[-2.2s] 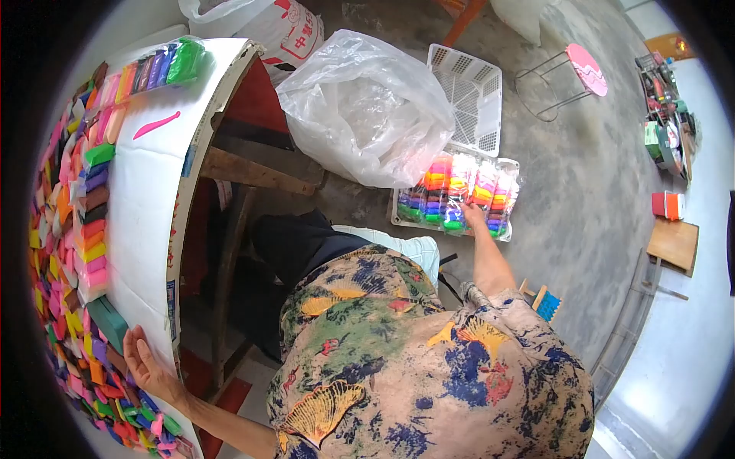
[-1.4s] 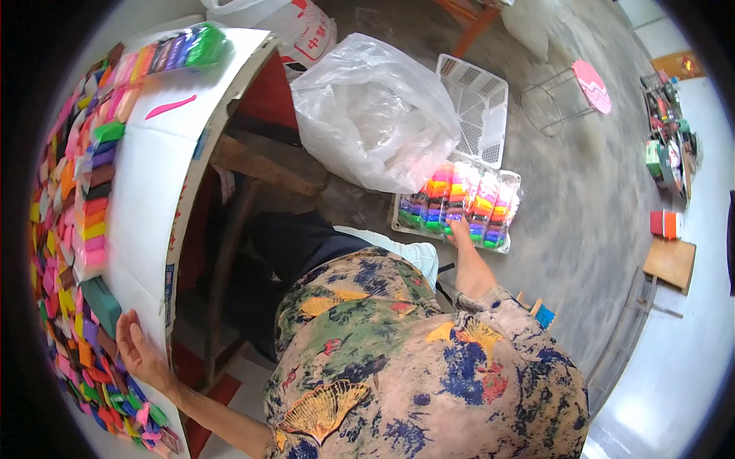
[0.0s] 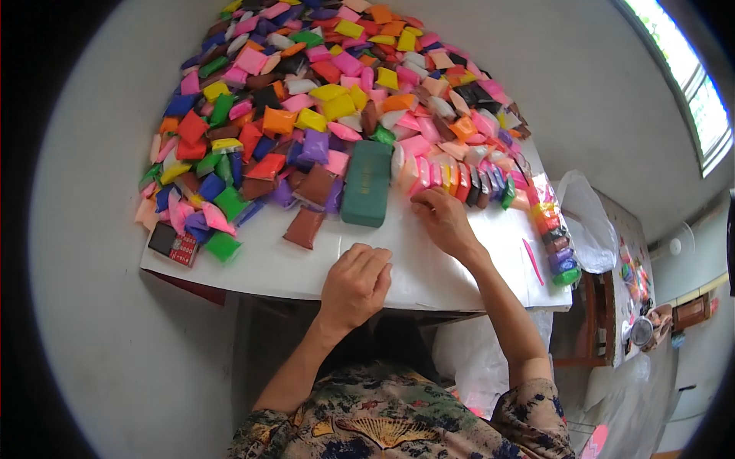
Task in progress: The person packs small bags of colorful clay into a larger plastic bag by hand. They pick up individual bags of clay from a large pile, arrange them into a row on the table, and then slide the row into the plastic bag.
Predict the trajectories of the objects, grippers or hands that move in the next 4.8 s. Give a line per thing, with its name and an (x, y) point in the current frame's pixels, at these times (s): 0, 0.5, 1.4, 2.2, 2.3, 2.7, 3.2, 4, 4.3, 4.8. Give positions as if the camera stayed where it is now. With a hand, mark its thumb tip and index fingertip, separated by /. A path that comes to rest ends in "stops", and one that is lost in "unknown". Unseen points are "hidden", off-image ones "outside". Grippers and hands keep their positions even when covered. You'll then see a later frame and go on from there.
green clay packet: (223, 246) (223, 246) (223, 246) (223, 246) (223, 246) (223, 246) (232, 239) (248, 229) (269, 208) (266, 208)
left hand: (385, 268)/(389, 255) (382, 253)/(376, 228) (379, 229)/(353, 201) (377, 240)/(352, 206) (374, 245)/(352, 210) (258, 236)/(249, 212) (245, 213)/(238, 198) (259, 242)/(252, 232) (277, 226)/(278, 220) (270, 223)/(274, 220)
right hand: (417, 208)/(416, 202) (406, 212)/(407, 200) (401, 200)/(398, 183) (401, 229)/(398, 213) (401, 246)/(398, 228) (401, 258)/(396, 239) (401, 258)/(398, 239) (374, 214)/(367, 194) (298, 100)/(309, 95) (301, 78)/(303, 78)

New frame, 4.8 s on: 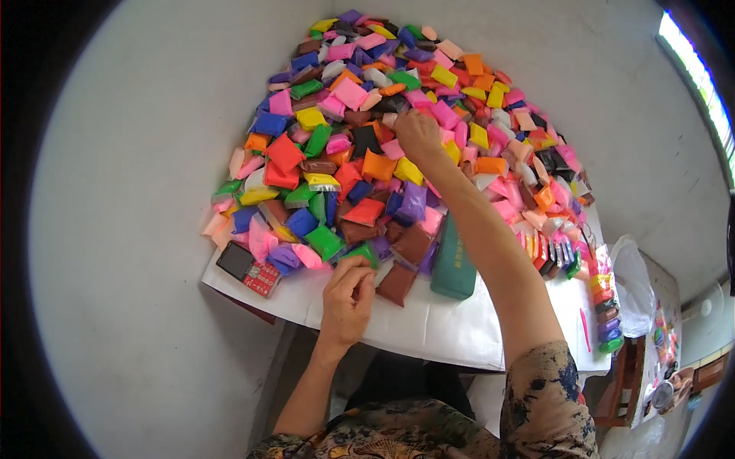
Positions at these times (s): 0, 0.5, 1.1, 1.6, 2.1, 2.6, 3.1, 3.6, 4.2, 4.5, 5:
white clay packet: (392, 119) (494, 325) (495, 330) (496, 333) (497, 330) (500, 326) (489, 271) (484, 261) stops
left hand: (370, 276)/(374, 273) (376, 283)/(376, 277) (403, 315)/(408, 306) (471, 346)/(475, 334) (473, 343)/(476, 339) (477, 341)/(479, 337) (457, 314)/(458, 299) (458, 317)/(460, 308) (404, 194)/(400, 184) (413, 161)/(411, 156) (398, 120)/(388, 118)
right hand: (402, 124)/(402, 124) (495, 338)/(502, 323) (467, 359)/(481, 325) (510, 356)/(522, 338) (494, 352)/(502, 352) (503, 333)/(508, 339) (483, 283)/(497, 273) (479, 280)/(493, 259) (489, 320)/(501, 305) stops

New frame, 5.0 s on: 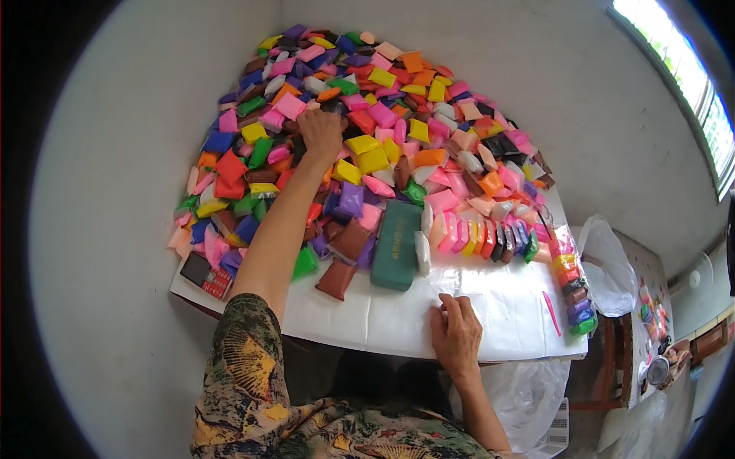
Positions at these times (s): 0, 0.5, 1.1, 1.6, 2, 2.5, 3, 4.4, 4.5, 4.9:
peach clay packet: (311, 107) (313, 109) (386, 158) (460, 320) (441, 321) (438, 320) (437, 317) hidden hidden (455, 330)
left hand: (337, 125)/(328, 125) (342, 128)/(332, 127) (376, 163)/(374, 151) (453, 325)/(446, 312) (423, 325)/(428, 307) (415, 315)/(425, 308) (418, 315)/(424, 306) (422, 316)/(433, 303) (420, 326)/(429, 313) (434, 346)/(434, 336)
right hand: (435, 312)/(443, 297) (435, 312)/(443, 298) (443, 308)/(449, 295) (468, 310)/(467, 309) (437, 333)/(448, 305) (433, 343)/(445, 306) (433, 335)/(447, 300) (421, 340)/(446, 307) (421, 341)/(446, 306) (455, 355)/(469, 342)

